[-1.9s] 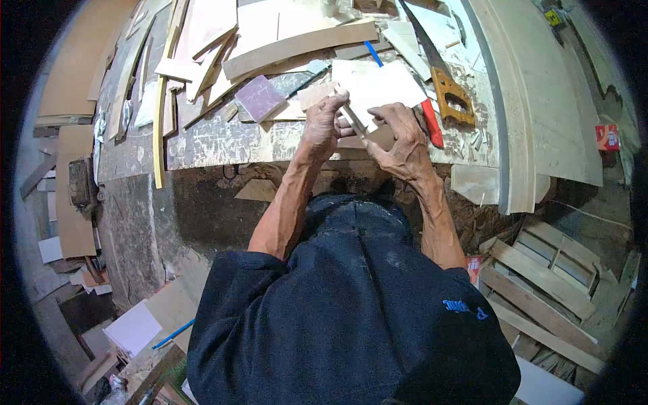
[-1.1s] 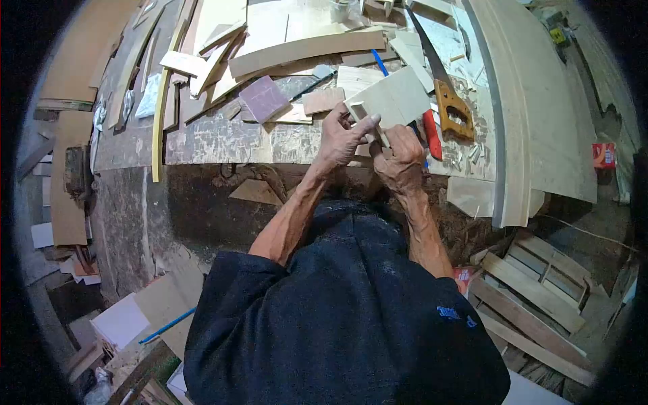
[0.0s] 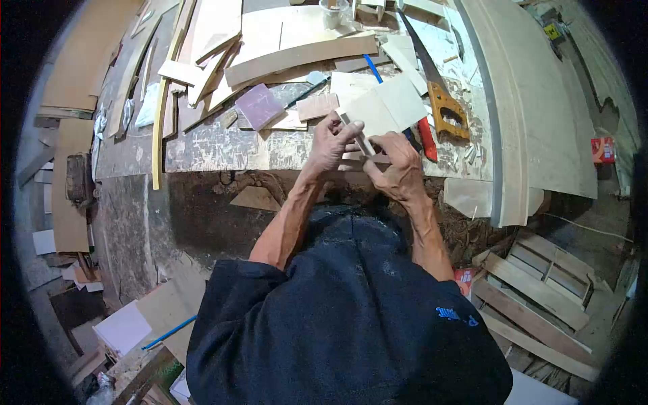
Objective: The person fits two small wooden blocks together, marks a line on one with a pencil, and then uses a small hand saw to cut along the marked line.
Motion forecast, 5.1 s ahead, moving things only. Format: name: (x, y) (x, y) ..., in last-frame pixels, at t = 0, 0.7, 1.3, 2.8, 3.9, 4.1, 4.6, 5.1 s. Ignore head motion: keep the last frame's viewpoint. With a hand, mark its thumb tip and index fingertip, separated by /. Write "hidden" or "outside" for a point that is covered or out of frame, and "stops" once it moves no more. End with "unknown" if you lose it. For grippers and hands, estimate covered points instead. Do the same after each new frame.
pale plywood panel: (383, 109) (326, 150) (327, 156) (364, 100) (349, 95) stops
longer brown wooden block: (318, 106) (318, 106) (316, 103) (367, 110) (381, 107) (375, 105) (380, 107) (381, 109)
shorter brown wooden block: (357, 135) (290, 167) (290, 170) hidden (375, 109) (367, 104) (372, 107) (376, 110)
left hand: (358, 123)/(356, 114) (293, 156)/(294, 151) (292, 159)/(297, 147) (329, 110)/(331, 112) (368, 112)/(362, 88) (355, 103)/(349, 83) (359, 107)/(352, 86) (372, 114)/(360, 93)
right hand: (373, 155)/(376, 141) (383, 103)/(381, 100) (330, 109)/(333, 94) (374, 125)/(374, 119) (391, 122)/(394, 100) (391, 134)/(394, 108) (394, 135)/(394, 108) (379, 133)/(395, 98)

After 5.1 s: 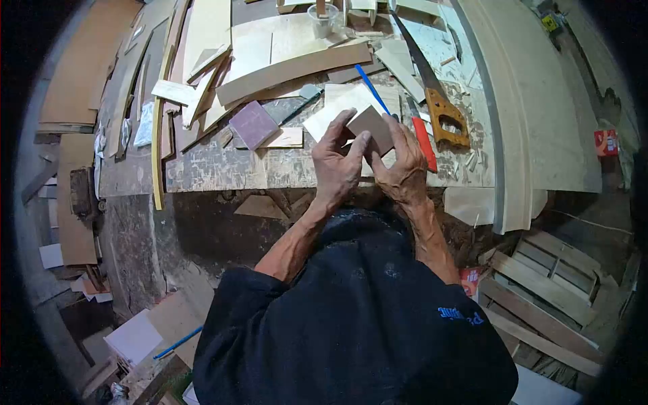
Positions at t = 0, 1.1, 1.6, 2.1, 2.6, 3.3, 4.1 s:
longer brown wooden block: (373, 133) (379, 141) (374, 137) (370, 132) (372, 136) (374, 140) (386, 147)
shorter brown wooden block: (370, 130) (376, 140) (371, 135) (363, 128) (367, 131) (369, 136) (382, 148)
left hand: (365, 135)/(352, 111) (374, 146)/(360, 122) (366, 140)/(356, 118) (353, 127)/(345, 111) (358, 133)/(346, 113) (359, 135)/(351, 116) (379, 161)/(359, 115)
right hand: (373, 152)/(389, 116) (380, 161)/(391, 122) (373, 157)/(393, 119) (368, 155)/(385, 120) (373, 156)/(388, 123) (376, 160)/(391, 126) (396, 158)/(394, 142)

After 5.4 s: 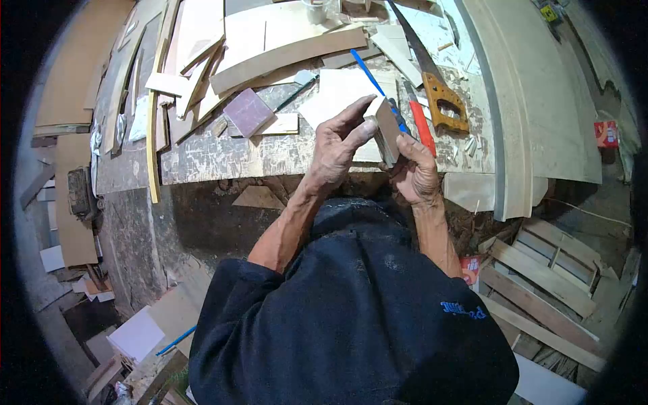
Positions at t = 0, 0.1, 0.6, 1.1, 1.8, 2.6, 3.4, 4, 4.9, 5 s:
longer brown wooden block: (387, 132) (387, 132) (383, 137) (383, 139) (384, 145) (384, 149) (382, 140) (372, 144) (359, 150) (361, 148)
shorter brown wooden block: (382, 131) (382, 130) (380, 141) (378, 139) (379, 144) (382, 151) (379, 139) (368, 144) (355, 150) (357, 148)
left hand: (373, 125)/(373, 99) (372, 126)/(373, 99) (374, 141)/(371, 125) (369, 137)/(370, 127) (367, 139)/(373, 134) (377, 147)/(374, 131) (380, 154)/(376, 130) (376, 151)/(367, 141) (354, 146)/(350, 142) (356, 144)/(351, 140)
right hand: (403, 137)/(386, 127) (402, 137)/(387, 127) (398, 146)/(400, 130) (395, 156)/(409, 117) (397, 167)/(407, 124) (398, 158)/(403, 136) (404, 154)/(405, 126) (400, 143)/(399, 128) (427, 133)/(427, 139) (435, 133)/(436, 140)

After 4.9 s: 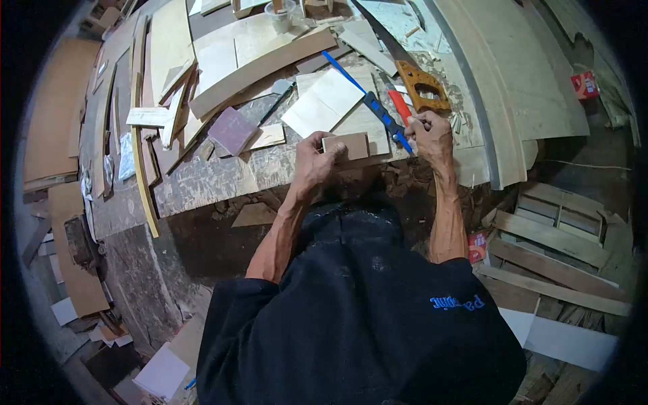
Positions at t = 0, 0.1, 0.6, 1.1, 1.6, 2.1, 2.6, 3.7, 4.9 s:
longer brown wooden block: (348, 147) (349, 144) (359, 140) (357, 138) (356, 137) (359, 134) (357, 135) (355, 137) (386, 122)
shorter brown wooden block: (344, 148) (345, 145) (354, 140) (353, 139) (353, 138) (354, 135) (350, 136) (348, 138) (379, 124)
dark green pencil: (274, 105) (274, 105) (274, 105) (274, 105) (328, 111) (394, 124) (389, 127) (389, 125) (408, 110)
left hand: (343, 144)/(337, 141) (343, 142)/(338, 139) (354, 138)/(348, 135) (352, 136)/(341, 135) (349, 136)/(337, 135) (352, 134)/(343, 136) (349, 134)/(343, 137) (348, 134)/(341, 137) (391, 133)/(371, 111)
right hand: (410, 118)/(412, 124) (418, 117)/(421, 124) (419, 109)/(428, 95) (313, 85)/(306, 80) (291, 84)/(284, 75) (413, 137)/(401, 126) (404, 139)/(395, 130) (403, 138)/(394, 129) (404, 123)/(400, 129)

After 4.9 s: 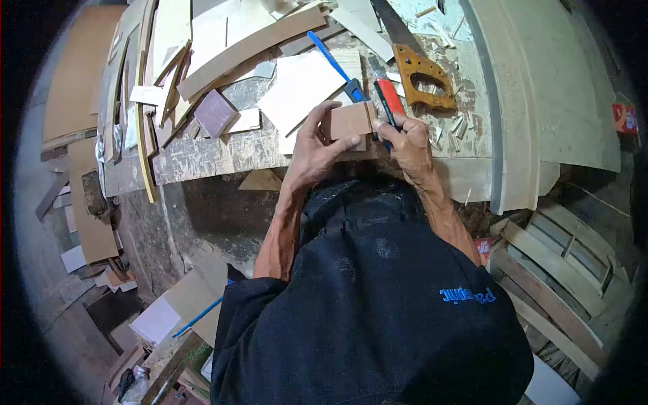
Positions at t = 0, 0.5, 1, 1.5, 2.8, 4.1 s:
longer brown wooden block: (354, 119) (359, 112) (362, 109) (361, 109) (321, 133) (326, 130)
shorter brown wooden block: (346, 122) (315, 106) (306, 105) (295, 104) stops
dark green pencil: (386, 107) (397, 99) (406, 101) (406, 100) (402, 134) (394, 111)
left hand: (356, 135)/(340, 105) (326, 120)/(302, 100) (314, 118)/(286, 97) (302, 115)/(277, 90) (326, 152)/(333, 127) (328, 149)/(315, 119)
right hand: (376, 123)/(373, 128) (388, 115)/(385, 116) (394, 116)/(391, 114) (393, 118)/(390, 119) (393, 150)/(388, 146) (403, 124)/(403, 111)

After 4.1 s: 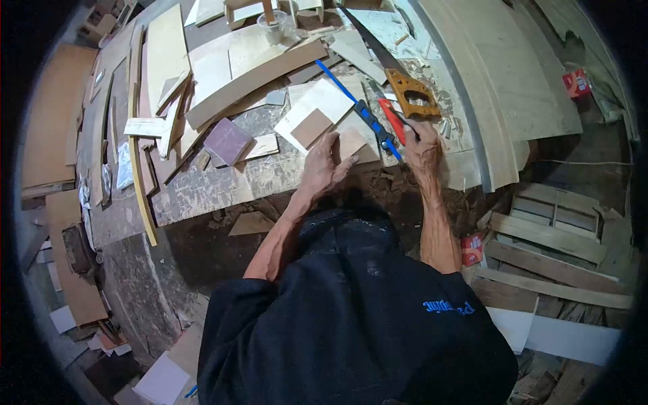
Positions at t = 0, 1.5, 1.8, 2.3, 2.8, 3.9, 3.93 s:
longer brown wooden block: (350, 143) (352, 147) (357, 146) (369, 136) (362, 140) stops
dark green pencil: (403, 120) (286, 91) stops
small blue hand saw: (360, 107) (361, 106) (375, 105) (386, 132) (389, 144) stops
left hand: (355, 158)/(337, 136) (346, 161)/(338, 137) (346, 155)/(346, 134) (354, 149)/(363, 120) (277, 96)/(268, 91) (276, 98)/(265, 85) (275, 98)/(264, 85)
right hand: (410, 130)/(408, 120) (380, 132)/(387, 121) (387, 138)/(396, 129) (397, 170)/(394, 177) (404, 183)/(402, 191) (409, 181)/(405, 186) (408, 181)/(405, 186)

